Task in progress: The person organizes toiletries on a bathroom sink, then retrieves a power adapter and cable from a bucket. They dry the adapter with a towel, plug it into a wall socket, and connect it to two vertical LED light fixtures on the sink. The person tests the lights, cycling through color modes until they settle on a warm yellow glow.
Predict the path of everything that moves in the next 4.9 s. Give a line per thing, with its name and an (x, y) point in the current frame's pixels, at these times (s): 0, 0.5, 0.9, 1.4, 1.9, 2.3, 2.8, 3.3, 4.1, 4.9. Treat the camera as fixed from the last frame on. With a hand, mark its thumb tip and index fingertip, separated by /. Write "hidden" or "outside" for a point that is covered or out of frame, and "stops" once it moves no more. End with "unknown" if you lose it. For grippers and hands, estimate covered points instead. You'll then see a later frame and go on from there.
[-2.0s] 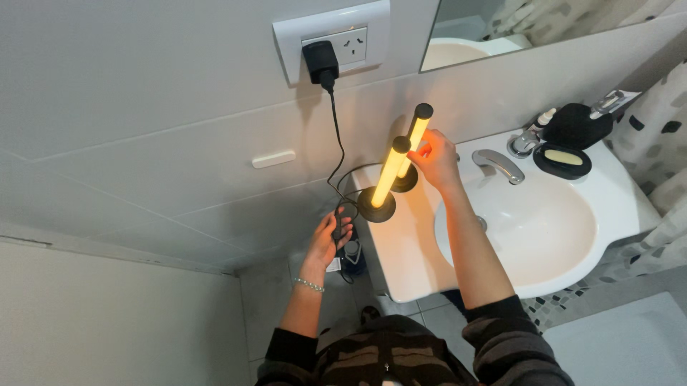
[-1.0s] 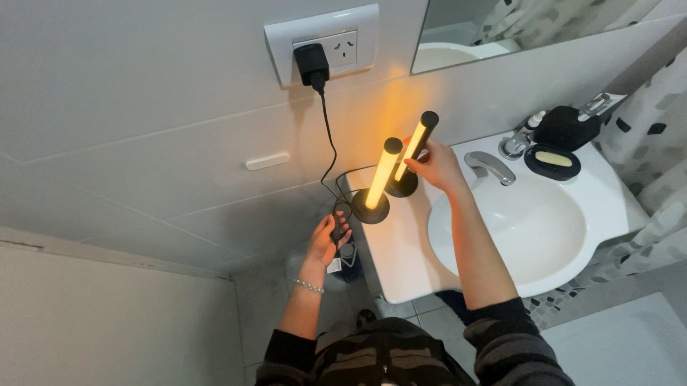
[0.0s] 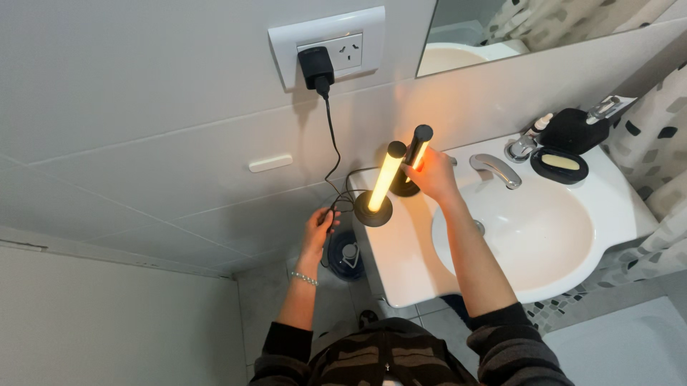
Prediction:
vertical LED light bar on round black base: (384, 180) (384, 180) (384, 180) (384, 180) (384, 180) (384, 180) (375, 175) (382, 168) (380, 164) (384, 160)
black power cable with inline controller: (333, 206) (332, 185) (326, 180) (330, 184) (330, 188) (329, 191) (334, 196) (338, 193) (335, 193) (297, 214)
left hand: (331, 213)/(335, 209) (339, 196)/(338, 190) (333, 194)/(335, 187) (343, 198)/(345, 191) (345, 199)/(345, 196) (344, 194)/(341, 195) (345, 201)/(343, 197) (343, 200)/(339, 186) (339, 207)/(331, 192) (294, 206)/(296, 207)
right hand: (402, 166)/(409, 151) (401, 162)/(413, 151) (401, 164)/(414, 150) (396, 159)/(417, 148) (393, 165)/(410, 154) (395, 169)/(410, 156) (371, 195)/(375, 182) (374, 187)/(383, 175) (374, 184)/(384, 175) (378, 183)/(387, 174)

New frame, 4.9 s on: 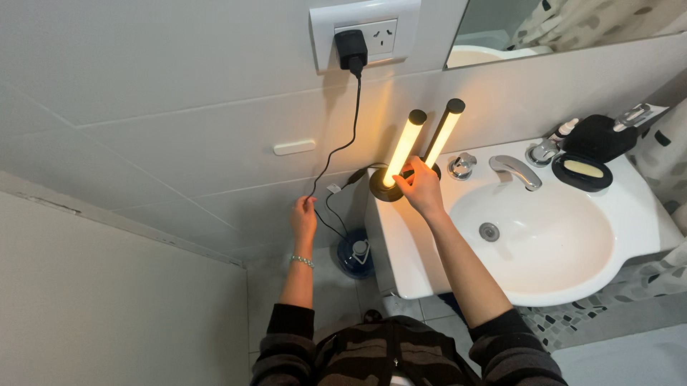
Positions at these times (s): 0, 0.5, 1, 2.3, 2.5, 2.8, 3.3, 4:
vertical LED light bar on round black base: (440, 138) (440, 138) (440, 138) (433, 139) (432, 140) (431, 142) (415, 142) (415, 142)
vertical LED light bar on round black base: (401, 152) (397, 150) (397, 150) (400, 159) (399, 160) (398, 161) (384, 161) (384, 161)
black power cable with inline controller: (315, 196) (350, 189) (344, 185) stops
left hand: (309, 197)/(311, 197) (351, 212)/(349, 202) (349, 225)/(350, 212) (400, 198)/(381, 164) (403, 199)/(371, 164) (398, 202)/(373, 170) (383, 222)/(383, 219) (422, 273)/(412, 252)
right hand: (394, 176)/(403, 167) (408, 177)/(408, 170) (422, 184)/(420, 179) (421, 155)/(435, 144) (421, 155)/(433, 144) (425, 165)/(437, 148) (430, 215)/(438, 204) (493, 269)/(489, 264)

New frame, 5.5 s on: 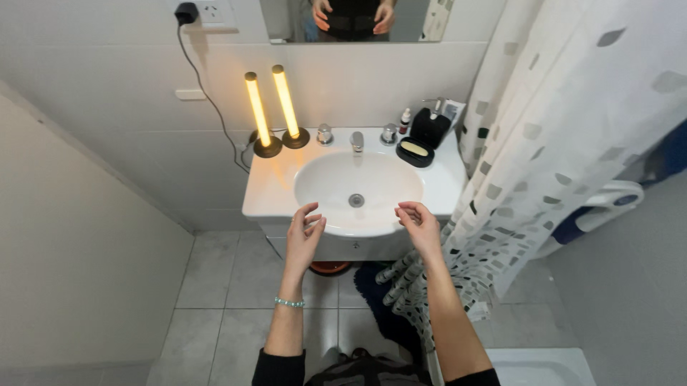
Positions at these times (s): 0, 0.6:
right hand: (401, 211)/(401, 205) (412, 220)/(414, 210)

